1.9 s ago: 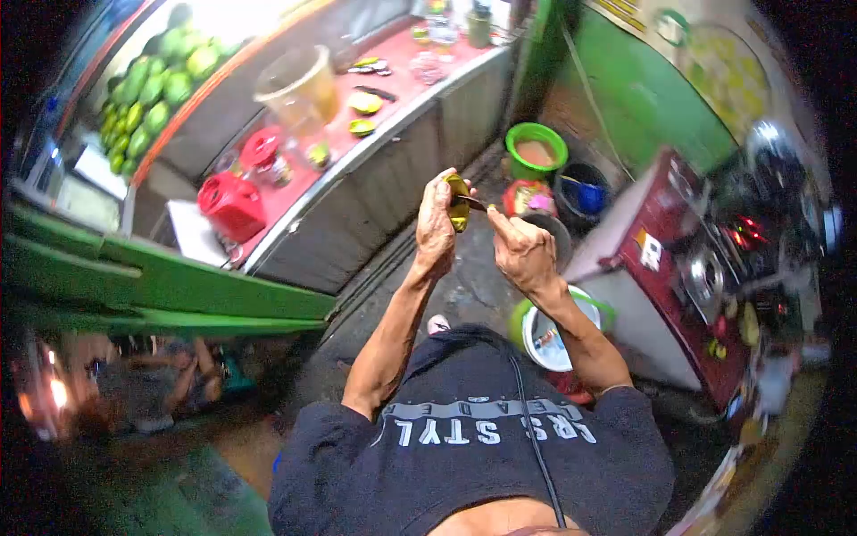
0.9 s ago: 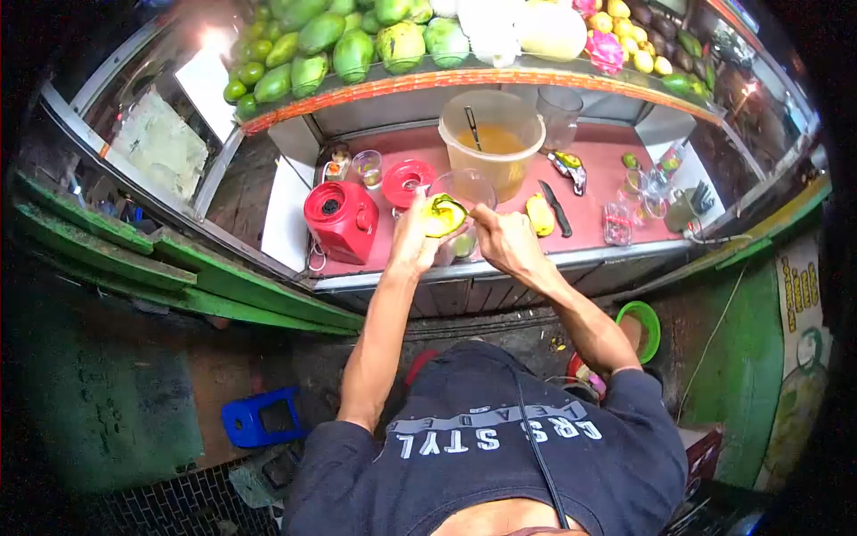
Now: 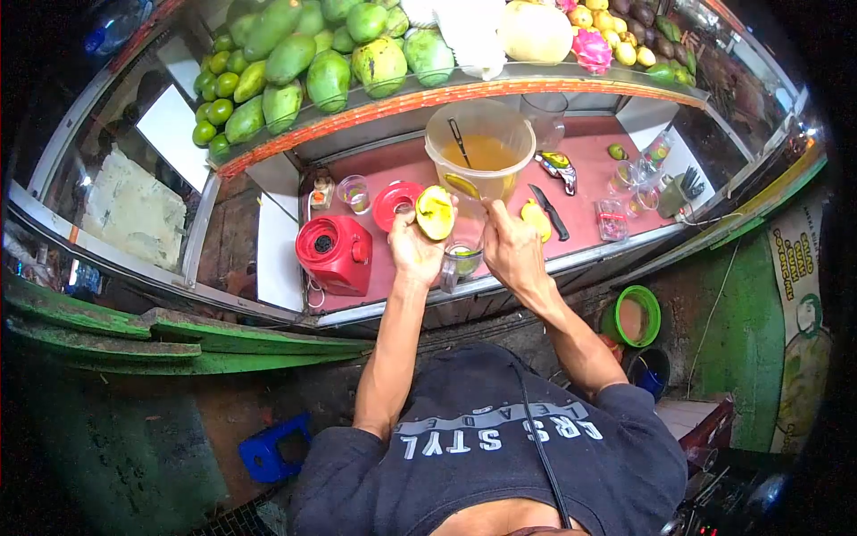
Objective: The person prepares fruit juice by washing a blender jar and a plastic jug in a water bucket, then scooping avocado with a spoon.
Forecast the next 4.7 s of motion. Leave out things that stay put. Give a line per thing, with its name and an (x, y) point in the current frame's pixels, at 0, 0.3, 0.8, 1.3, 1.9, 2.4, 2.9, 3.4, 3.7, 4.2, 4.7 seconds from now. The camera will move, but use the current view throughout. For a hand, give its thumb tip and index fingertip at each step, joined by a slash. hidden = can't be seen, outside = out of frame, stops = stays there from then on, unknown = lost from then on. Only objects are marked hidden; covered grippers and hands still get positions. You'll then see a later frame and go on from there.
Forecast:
metal spoon: (479, 197) (458, 200) (458, 210) (455, 234) (455, 234) (446, 241) (453, 233) (578, 260) (581, 236) (584, 213) (575, 209)
green-skinned avocado half: (434, 213) (437, 215) (443, 215) (438, 212) (440, 212) (442, 214) (410, 198) (512, 237) (514, 237) (514, 244) (514, 244)
left hand: (410, 204)/(435, 192) (412, 198)/(437, 191) (419, 198)/(442, 194) (419, 201)/(424, 184) (407, 197)/(430, 186) (408, 198)/(431, 191) (376, 186)/(403, 174) (517, 225)/(521, 224) (536, 226)/(524, 214) (582, 175)/(566, 171) (571, 166)/(553, 154)
right hand: (489, 222)/(486, 206) (476, 229)/(471, 207) (473, 236)/(467, 219) (462, 243)/(461, 241) (462, 238)/(465, 239) (453, 247)/(455, 246) (467, 245)/(463, 245) (577, 270)/(576, 272) (584, 249)/(584, 243) (567, 230)/(568, 218) (578, 224)/(580, 212)

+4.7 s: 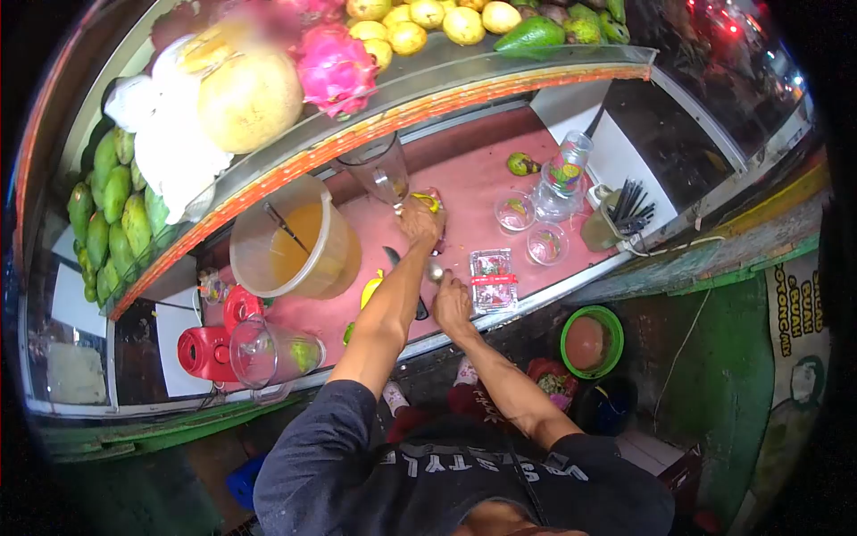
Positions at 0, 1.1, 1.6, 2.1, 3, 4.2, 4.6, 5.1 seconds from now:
metal spoon: (438, 275) (353, 360) (326, 344) (345, 330) (318, 331) (312, 329) (333, 325) (329, 343)
green-skinned avocado half: (426, 202) (360, 371) (334, 356) (338, 348) (335, 349) (326, 351) (322, 345) (311, 336)
left hand: (437, 209)/(408, 200) (364, 382)/(345, 359) (331, 371)/(319, 346) (342, 363)/(324, 337) (313, 348)/(322, 332) (309, 352)/(312, 335) (302, 351)/(307, 334) (285, 342)/(299, 320)
right hand: (442, 295)/(446, 277) (351, 382)/(361, 369) (325, 368)/(336, 353) (345, 352)/(351, 337) (336, 348)/(339, 340) (325, 350)/(327, 339) (338, 352)/(341, 347) (343, 356)/(341, 346)

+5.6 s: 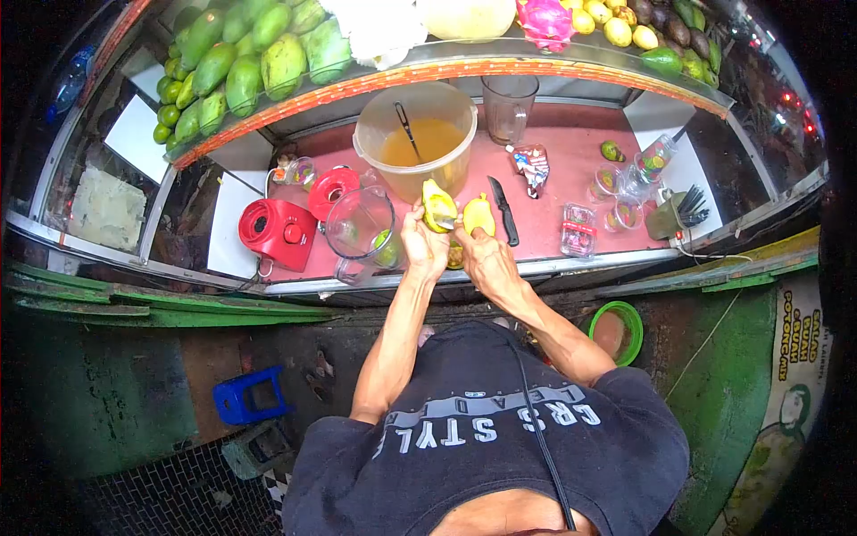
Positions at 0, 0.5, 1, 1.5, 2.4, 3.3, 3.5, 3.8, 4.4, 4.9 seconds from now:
metal spoon: (453, 221) (462, 218) (459, 220) (461, 207) (456, 221) (451, 227) (450, 231) (458, 221) (446, 235) (441, 237)
green-skinned avocado half: (438, 208) (446, 205) (446, 203) (447, 199) (445, 205) (436, 208) (438, 209) (436, 211) (430, 217) (424, 219)
left hand: (419, 207)/(433, 192) (430, 205)/(442, 191) (415, 194)/(446, 188) (410, 194)/(450, 185) (407, 198)/(438, 190) (416, 200)/(427, 196) (419, 202)/(426, 195) (428, 202)/(429, 193) (423, 212)/(420, 201) (410, 211)/(414, 203)
right hand: (471, 246)/(461, 226) (478, 244)/(470, 220) (477, 244)/(470, 225) (477, 233)/(470, 207) (474, 244)/(466, 220) (470, 250)/(462, 228) (469, 251)/(462, 233) (471, 233)/(468, 229) (450, 239)/(449, 246) (448, 241)/(445, 241)

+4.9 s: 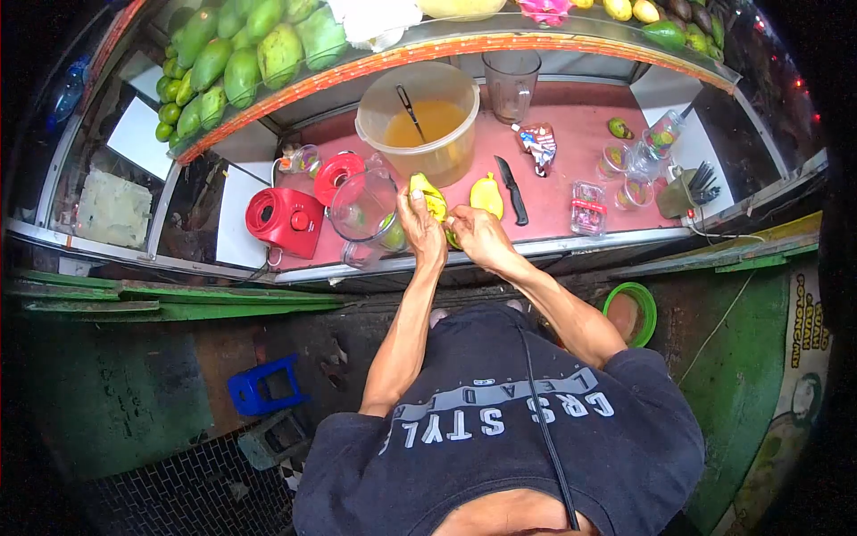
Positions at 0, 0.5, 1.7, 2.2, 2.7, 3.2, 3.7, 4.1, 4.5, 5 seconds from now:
metal spoon: (446, 216) (440, 226) (431, 198) (413, 207) (434, 193) (468, 195) (436, 172) (372, 171) (362, 192) (338, 213)
green-skinned avocado half: (428, 198) (423, 201) (394, 192) (403, 194) (420, 182) (406, 176) (375, 171) (361, 179) (340, 187) (318, 199)
left hand: (413, 191)/(418, 183) (400, 193)/(413, 183) (354, 184)/(386, 170) (351, 183)/(394, 178) (369, 172)/(408, 168) (353, 163)/(399, 151) (342, 168)/(381, 150) (318, 166)/(350, 158) (306, 177)/(330, 164) (283, 196)/(306, 176)
right hand: (453, 219)/(450, 220) (443, 227)/(442, 233) (457, 217)/(452, 201) (443, 228)/(426, 212) (457, 217)/(448, 197) (488, 216)/(482, 202) (466, 197)/(461, 175) (405, 190)/(386, 171) (372, 200)/(371, 194) (346, 215)/(351, 214)

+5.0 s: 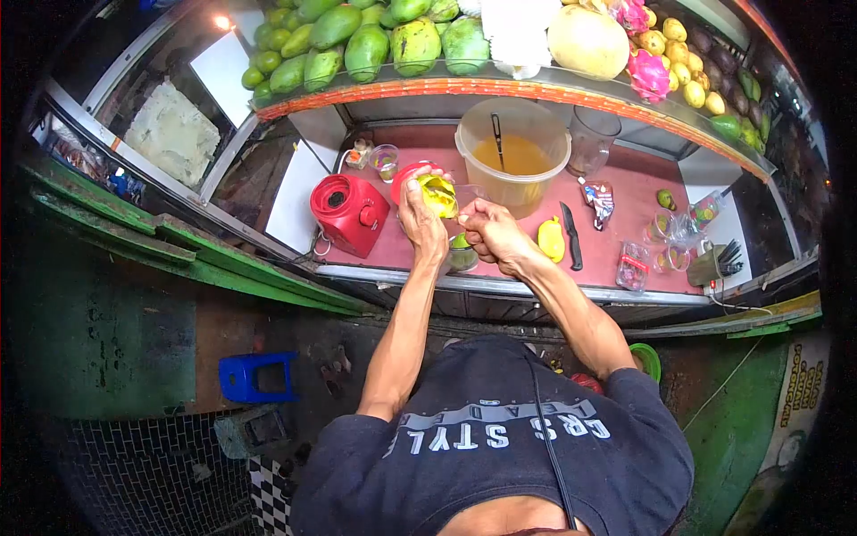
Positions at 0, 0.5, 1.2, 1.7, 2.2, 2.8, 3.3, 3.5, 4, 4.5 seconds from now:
metal spoon: (453, 214) (446, 214) (450, 194) (451, 214) (463, 203) (467, 193) (593, 258) (601, 260) stops
green-skinned avocado half: (438, 196) (422, 189) (433, 189) (430, 190) (418, 185) (444, 190) (528, 252) (526, 260) stops
black-handled knife: (572, 236) (572, 236) (572, 236) (572, 236) (572, 236) (572, 236) (572, 236) (572, 236) (581, 233) (685, 287)
left hand: (405, 181)/(428, 170) (383, 171)/(411, 167) (408, 164)/(424, 157) (400, 172)/(413, 164) (384, 168)/(407, 159) (424, 167)/(440, 157) (534, 248)/(523, 235) (527, 260)/(517, 241) (575, 250)/(570, 231) (715, 167)/(715, 158)
right hand: (461, 219)/(466, 220) (453, 217)/(458, 220) (465, 218)/(462, 209) (453, 220)/(455, 221) (467, 213)/(471, 209) (492, 219)/(490, 207) (597, 270)/(602, 260) (578, 283)/(582, 271) (578, 255)/(586, 243) (676, 281)/(678, 286)

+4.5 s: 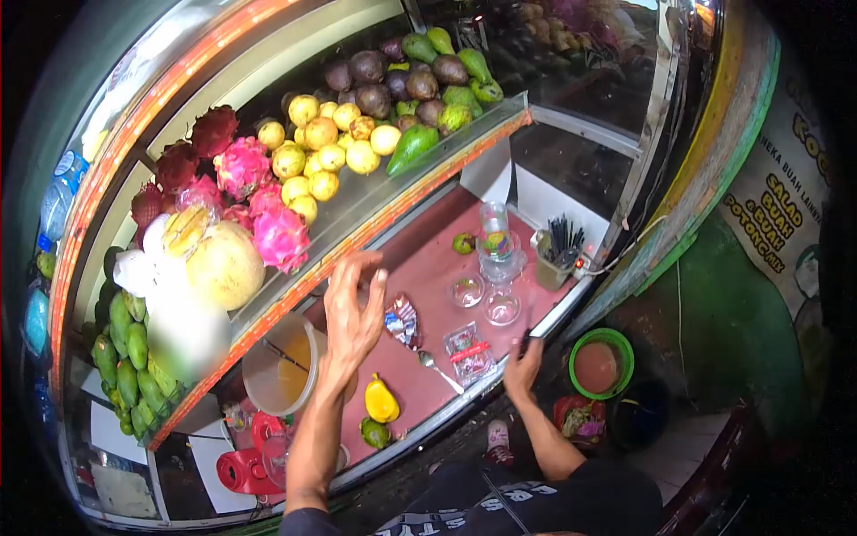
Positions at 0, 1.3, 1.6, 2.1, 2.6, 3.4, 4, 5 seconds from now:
metal spoon: (441, 371) (441, 371) (441, 371) (441, 371) (441, 371) (441, 371) (441, 371) (427, 354)
black-handled knife: (526, 335) (537, 304) (456, 342) (365, 377) (362, 389) (418, 402) (366, 422) (422, 398)
dark purple avocado: hidden (394, 216) (357, 348) (337, 384) (341, 402) (400, 455) (380, 453) (323, 513)
left hand: (381, 274)/(378, 260) (391, 216)/(390, 204) (347, 349)/(361, 332) (340, 389)/(333, 365) (332, 405)/(333, 380) (394, 454)/(397, 442) (366, 439)/(383, 434) (299, 500)/(300, 494)
right hand: (510, 341)/(521, 337) (529, 313)/(541, 307) (456, 368)/(462, 351) (378, 409)/(390, 403) (375, 419)/(388, 411) (436, 414)/(434, 398) (364, 443)/(367, 440) (431, 368)/(434, 361)

